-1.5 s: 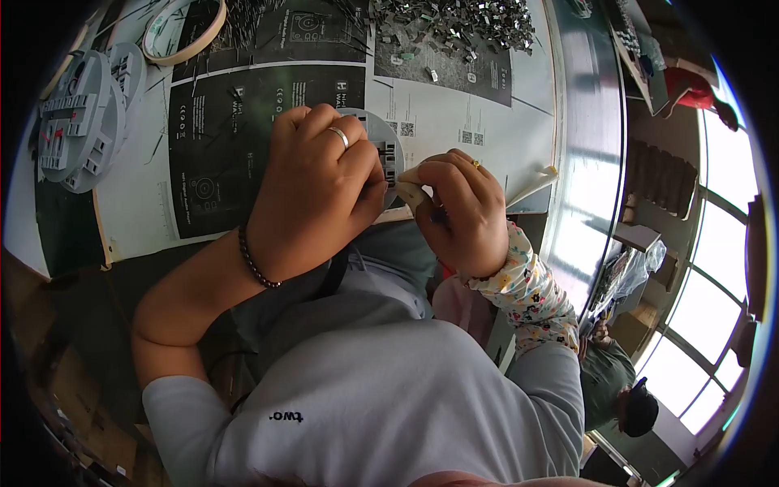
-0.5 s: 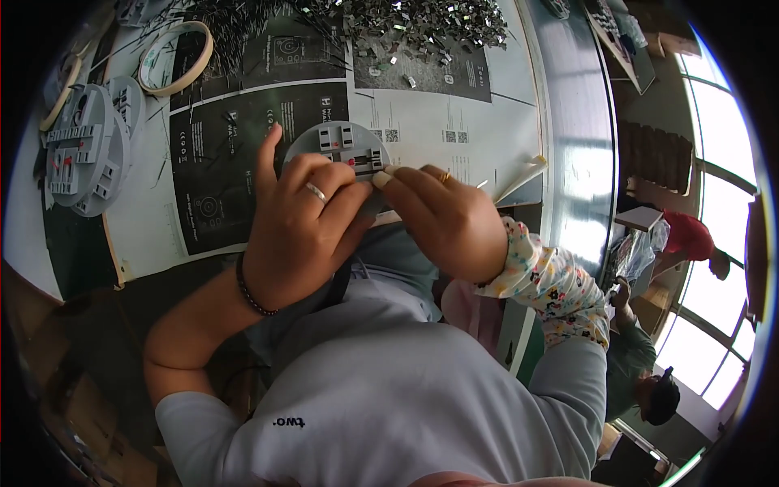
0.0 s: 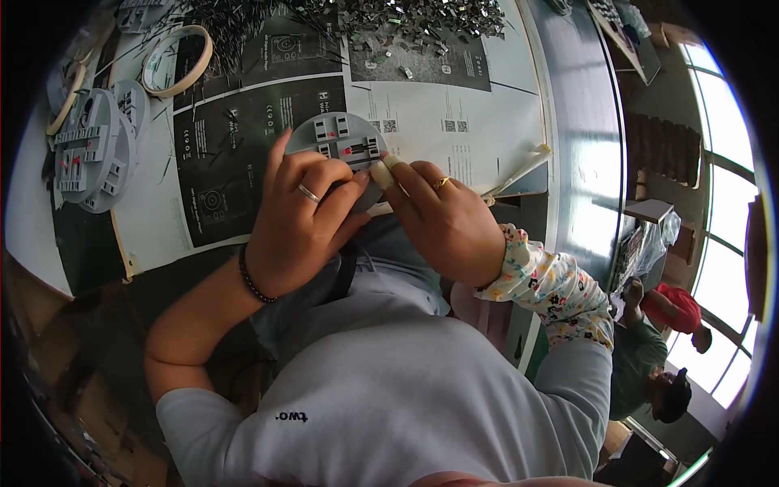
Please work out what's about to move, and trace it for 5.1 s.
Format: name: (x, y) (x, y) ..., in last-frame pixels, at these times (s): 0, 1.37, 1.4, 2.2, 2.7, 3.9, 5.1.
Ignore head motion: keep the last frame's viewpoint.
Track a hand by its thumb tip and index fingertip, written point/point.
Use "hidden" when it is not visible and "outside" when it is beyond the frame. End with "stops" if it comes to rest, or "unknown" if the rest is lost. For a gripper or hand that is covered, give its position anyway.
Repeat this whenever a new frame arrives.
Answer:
small pointed metal tool: hidden (461, 115) (460, 116) (430, 151) (409, 150) (401, 136) hidden
left hand: (353, 211)/(361, 178) (344, 135)/(342, 127) (345, 143)/(343, 134) (334, 169)/(336, 164) (333, 167)/(338, 164) (357, 172)/(354, 166) (366, 217)/(363, 178)
right hand: (402, 213)/(381, 166) (441, 110)/(433, 95) (440, 118)/(432, 102) (406, 160)/(394, 148) (394, 163)/(379, 157) (391, 158)/(378, 149) (404, 212)/(380, 171)

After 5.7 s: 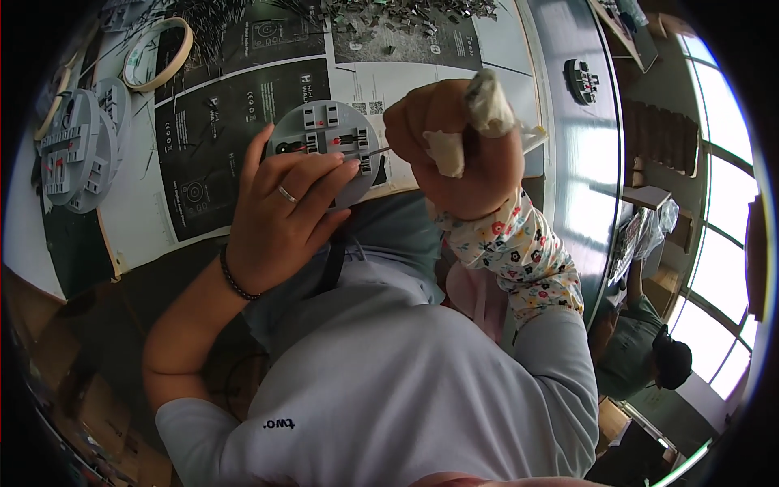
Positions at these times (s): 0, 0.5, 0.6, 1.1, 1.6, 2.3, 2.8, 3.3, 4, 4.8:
round grey plastic disc with slots: (324, 153) (326, 154) (326, 153) (326, 152) (574, 141) hidden hidden (634, 280) stops
round grey plastic disc with slots: (582, 82) (582, 82) (582, 82) (582, 82) (582, 82) (575, 121) (318, 138) (326, 124) (328, 128) (341, 146)
small pointed metal tool: (381, 150) hidden hidden hidden hidden hidden hidden (439, 145) hidden hidden
left hand: (335, 211)/(356, 167) (340, 213)/(365, 170) (339, 213)/(364, 170) (340, 214)/(365, 174) (442, 207)/(469, 139) (374, 150)/(369, 96) (297, 158)/(273, 99) (348, 124)/(365, 125) (312, 143)/(321, 129) (355, 159)/(353, 155)
right hand: (495, 94)/(435, 146) (405, 102)/(384, 144) (428, 111)/(411, 152) (403, 192)/(404, 201) (612, 160)/(605, 136) (574, 104)/(571, 89) (400, 75)/(375, 58) (393, 130)/(361, 98) (394, 187)/(380, 162) (397, 203)/(384, 176)

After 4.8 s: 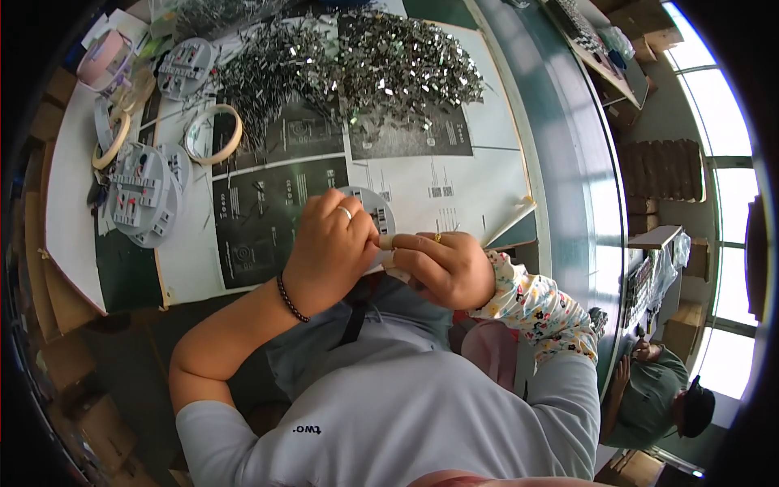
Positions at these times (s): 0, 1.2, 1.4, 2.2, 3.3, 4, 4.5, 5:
small pointed metal tool: hidden hidden hidden hidden hidden hidden (424, 214) (408, 217)
left hand: (370, 238)/(367, 235) (369, 245)/(367, 238) (372, 241)/(368, 234) (369, 263)/(369, 243) (313, 136)/(313, 131) (342, 230)/(345, 225) (347, 236)/(351, 231) (361, 234)/(361, 230)
right hand: (402, 273)/(389, 251) (409, 250)/(398, 237) (399, 250)/(394, 241) (410, 260)/(389, 229) (406, 157)/(406, 152) (423, 207)/(415, 196) (401, 226)/(400, 218) (398, 232)/(384, 226)

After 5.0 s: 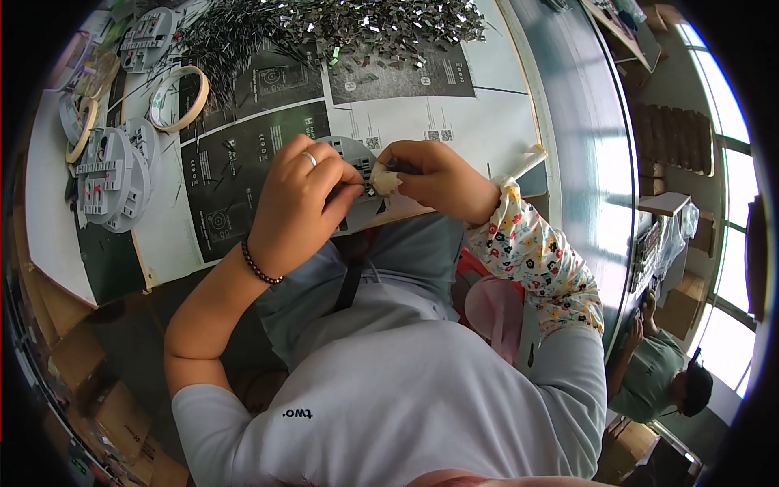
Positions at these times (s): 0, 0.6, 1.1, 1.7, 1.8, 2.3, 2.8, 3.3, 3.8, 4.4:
round grey plastic disc with slots: (344, 183) (346, 183) (348, 180) (343, 183) (342, 185) (344, 184) (340, 187) (342, 184) (344, 187) (501, 119)
small pointed metal tool: (402, 166) (399, 163) hidden hidden hidden hidden (396, 185) hidden hidden hidden
left hand: (348, 187)/(347, 183) (354, 190)/(352, 187) (355, 211)/(348, 194) (355, 207)/(352, 201) (355, 207)/(352, 201) (353, 206)/(352, 199) (364, 234)/(374, 198) (357, 240)/(379, 207) (364, 238)/(362, 206) (433, 210)/(431, 168)
right hand: (391, 182)/(375, 176) (386, 180)/(380, 166) (388, 208)/(377, 194) (402, 226)/(378, 187) (403, 227)/(380, 187) (397, 228)/(375, 192) (507, 127)/(462, 168) (372, 133)/(374, 181) (414, 196)/(414, 229) (527, 121)/(518, 82)

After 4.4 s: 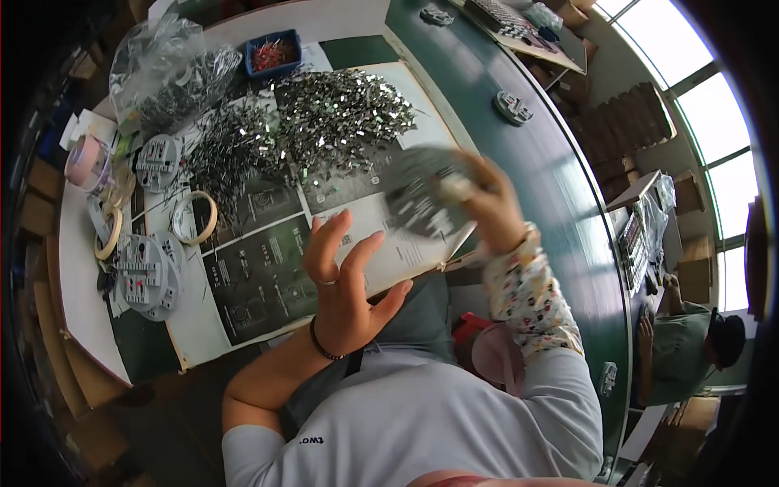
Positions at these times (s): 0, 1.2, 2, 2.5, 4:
round grey plastic disc with slots: (428, 195) (583, 261) stops
round grey plastic disc with slots: (512, 108) (355, 263) (310, 286) (310, 286) (322, 275)
small pointed metal tool: hidden hidden (374, 225) (381, 241) hidden
left hand: (395, 278)/(378, 248) (336, 252)/(322, 213) (334, 223)/(337, 223) (333, 257)/(336, 257) (335, 281)/(326, 282)
right hand: (453, 187)/(442, 157) (383, 187)/(365, 174) (356, 217)/(337, 207) (358, 248)/(336, 235) (375, 309)/(361, 299)

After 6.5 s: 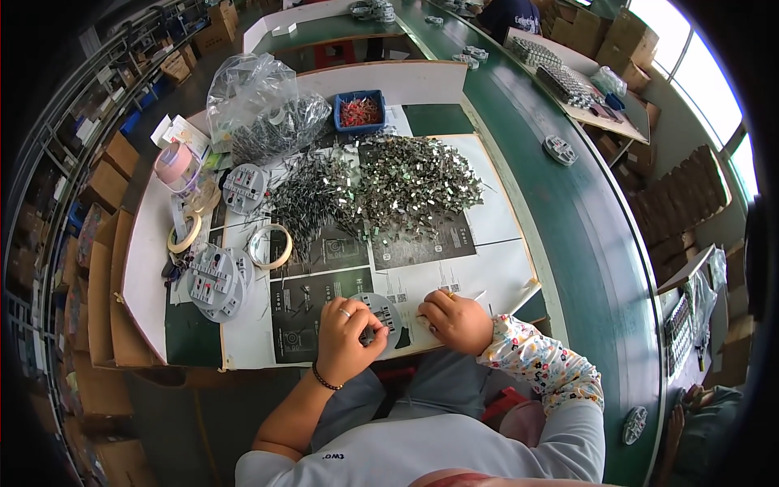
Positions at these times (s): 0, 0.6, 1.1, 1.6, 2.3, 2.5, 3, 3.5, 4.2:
left hand: (381, 329)/(372, 330) (382, 334)/(375, 332) (384, 332)/(375, 331) (386, 335)/(377, 335) (388, 340)/(379, 336) (388, 336)/(377, 333) (388, 333)/(380, 332) (384, 330)/(377, 329) (364, 316)/(358, 315)
right hand: (430, 326)/(422, 311) (430, 332)/(423, 321) (419, 339)/(410, 324) (419, 335)/(407, 321) (414, 344)/(411, 334) (413, 349)/(409, 337) (418, 361)/(397, 329) (409, 358)/(397, 329) (412, 351)/(400, 326)

